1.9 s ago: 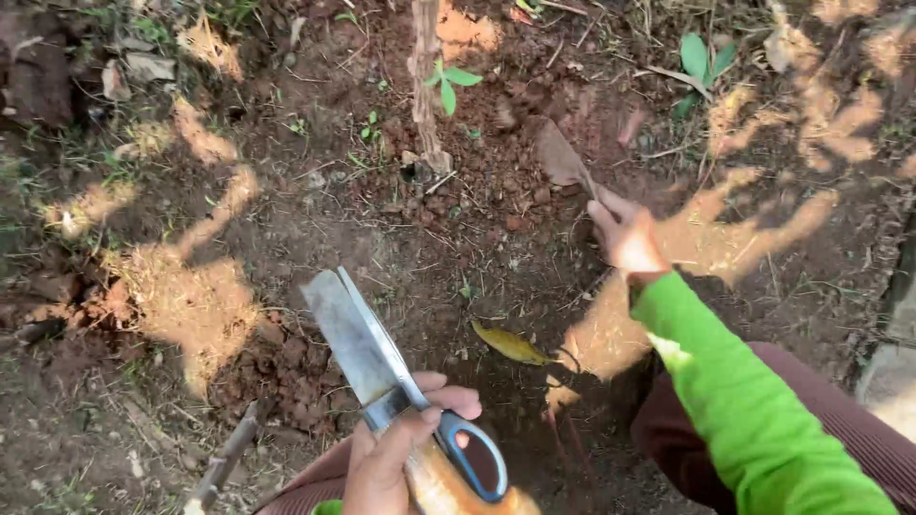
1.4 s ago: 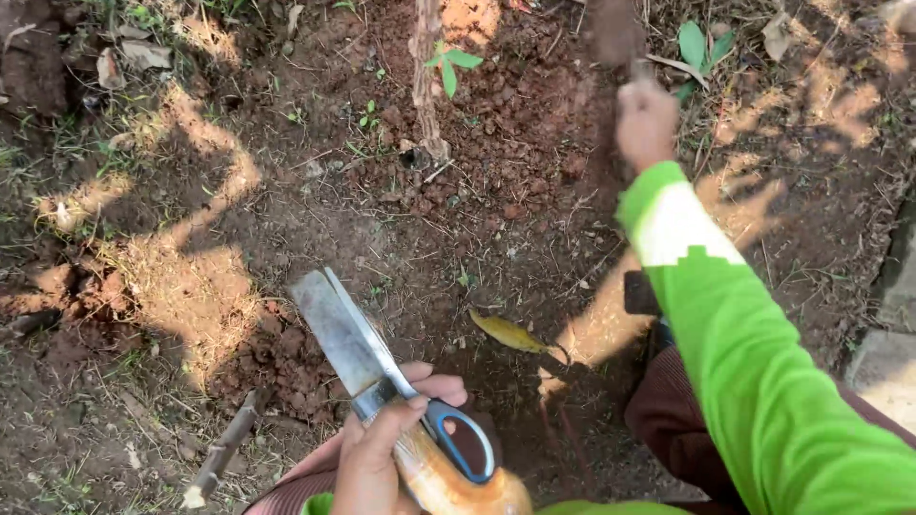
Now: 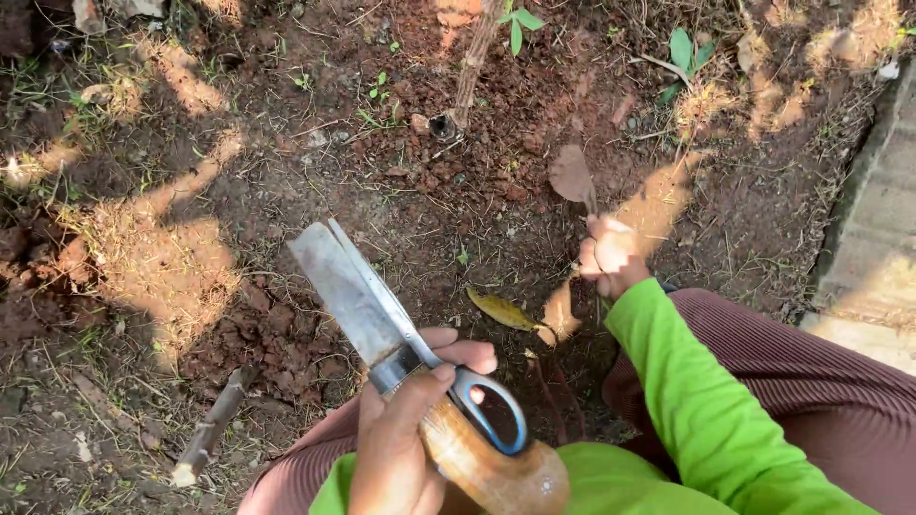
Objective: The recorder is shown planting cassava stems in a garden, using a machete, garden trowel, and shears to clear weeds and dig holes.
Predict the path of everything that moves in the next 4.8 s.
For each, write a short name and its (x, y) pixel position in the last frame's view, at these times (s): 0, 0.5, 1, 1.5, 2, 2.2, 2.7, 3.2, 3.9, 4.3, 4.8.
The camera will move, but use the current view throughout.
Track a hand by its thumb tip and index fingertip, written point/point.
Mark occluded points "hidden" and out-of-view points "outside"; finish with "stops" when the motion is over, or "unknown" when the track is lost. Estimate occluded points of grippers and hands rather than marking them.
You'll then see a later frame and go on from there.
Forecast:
wooden-handled machete and blue-handled scissors bunch: (411, 375) (398, 346) (428, 335) (432, 329) (422, 341) (419, 353) (422, 365) (427, 367) (470, 358) (441, 363) (474, 344)
small rusty garden trowel: (591, 212) (582, 193) (583, 189) (592, 171) (568, 124) (569, 115) (562, 119) (541, 107) (577, 264) (564, 203) (579, 270)
left hand: (442, 371)/(444, 333) (436, 331)/(440, 309) (470, 328)/(473, 305) (474, 318)/(477, 295) (464, 322)/(465, 299) (461, 347)/(462, 323) (451, 372)/(453, 346) (454, 364)/(456, 337) (503, 361)/(506, 324) (478, 348)/(479, 320) (505, 330)/(510, 301)
right hand: (591, 218)/(591, 221) (580, 199)/(575, 198) (577, 195)/(585, 174) (586, 182)/(582, 169) (569, 129)/(565, 131) (563, 115)/(558, 117) (558, 124)/(563, 117) (547, 126)/(542, 105) (584, 272)/(574, 273) (563, 211)/(557, 209) (583, 276)/(583, 283)

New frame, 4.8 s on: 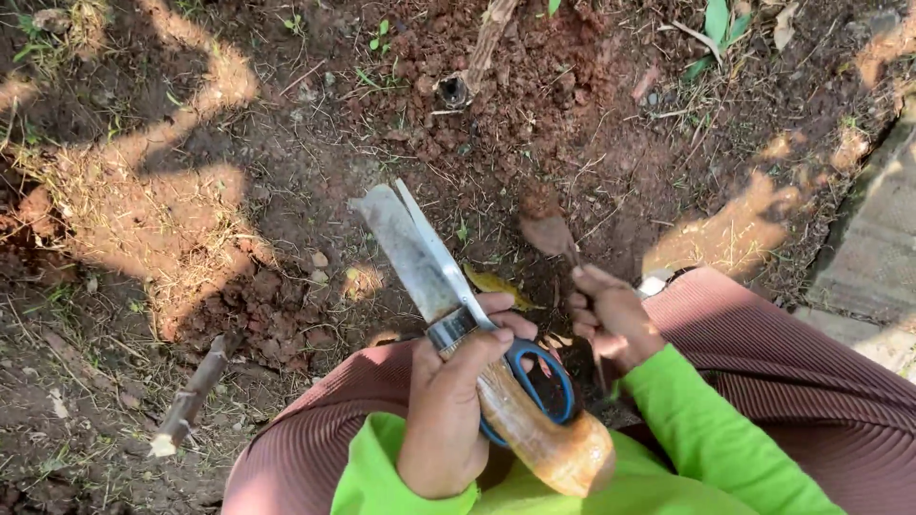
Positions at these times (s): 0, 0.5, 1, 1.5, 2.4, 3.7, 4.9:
wooden-handled machete and blue-handled scissors bunch: (462, 335) (409, 287) stops
small rusty garden trowel: (575, 260) (540, 241) (568, 245) (563, 236) (541, 216) (532, 250) (524, 175)
left hand: (497, 333)/(503, 301) (439, 278)/(429, 272) (551, 291)/(570, 308) (555, 285)/(564, 313) (524, 263)/(540, 296) (534, 301)/(545, 332) (513, 243)/(535, 257)
right hand: (580, 266)/(578, 274) (536, 244)/(525, 240) (567, 246)/(552, 245) (563, 221)/(562, 226) (541, 199)/(534, 213) (528, 239)/(525, 254) (523, 174)/(517, 184)

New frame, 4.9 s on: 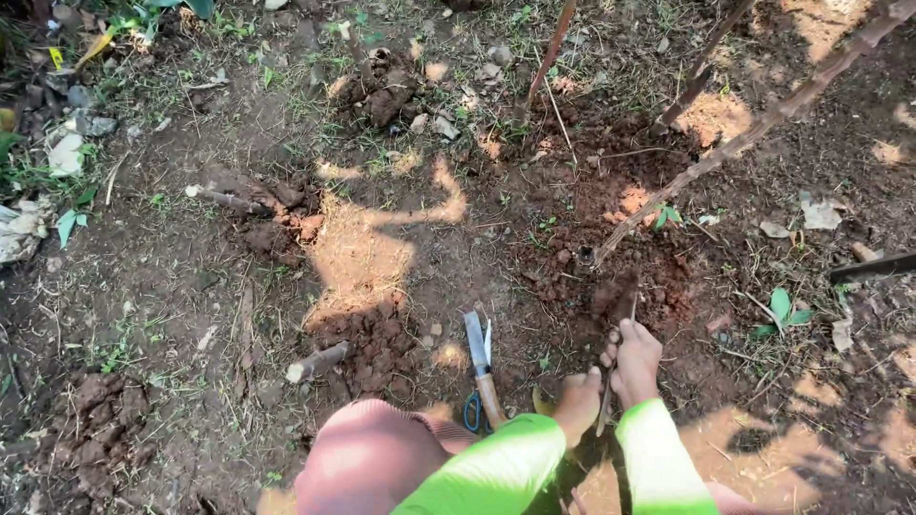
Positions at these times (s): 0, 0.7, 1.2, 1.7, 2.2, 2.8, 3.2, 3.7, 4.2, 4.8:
small rusty garden trowel: (624, 323) (620, 287) (603, 292) (655, 339) (721, 330) (684, 314) (607, 385) (582, 390) (587, 344) (567, 380)
left hand: (597, 371)/(610, 393) (602, 237)/(595, 219) (630, 221)/(613, 219) (566, 229)/(556, 232) (504, 353)/(475, 351) (493, 364)/(475, 366) (553, 345)/(555, 376) (574, 374)/(582, 393) (592, 336)/(587, 350) (568, 375)/(567, 388)
right hand: (624, 321)/(617, 327) (619, 282)/(613, 288) (597, 297)/(602, 285) (652, 334)/(643, 343) (703, 329)/(693, 337) (685, 325)/(675, 327) (612, 394)/(613, 373) (595, 418)/(596, 424) (604, 382)/(595, 390) (581, 412)/(586, 410)

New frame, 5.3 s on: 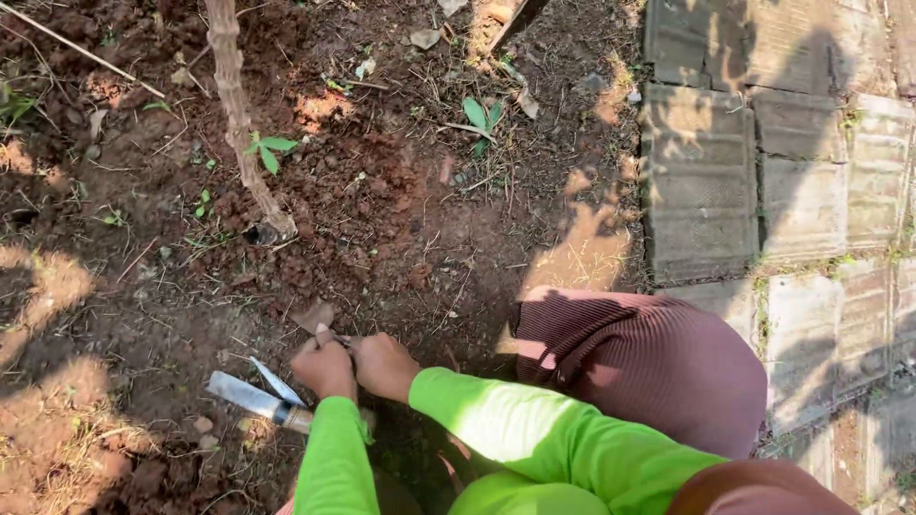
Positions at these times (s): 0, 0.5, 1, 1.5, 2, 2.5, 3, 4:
small rusty garden trowel: (329, 335) (345, 313) (415, 311) (385, 300) (379, 255) (387, 318) (372, 321) (361, 325)
left hand: (325, 323)/(340, 333) (361, 295)/(357, 310) (413, 306)/(424, 307) (383, 290)/(397, 299) (393, 247)/(393, 260) (390, 318)/(397, 317) (374, 314)/(380, 316) (366, 318)/(378, 315)
right hand: (357, 357)/(349, 346) (378, 313)/(374, 324) (435, 325)/(437, 322) (405, 311)/(406, 308) (405, 259)/(413, 277) (407, 331)/(414, 330) (381, 338)/(391, 334) (398, 334)/(397, 329)

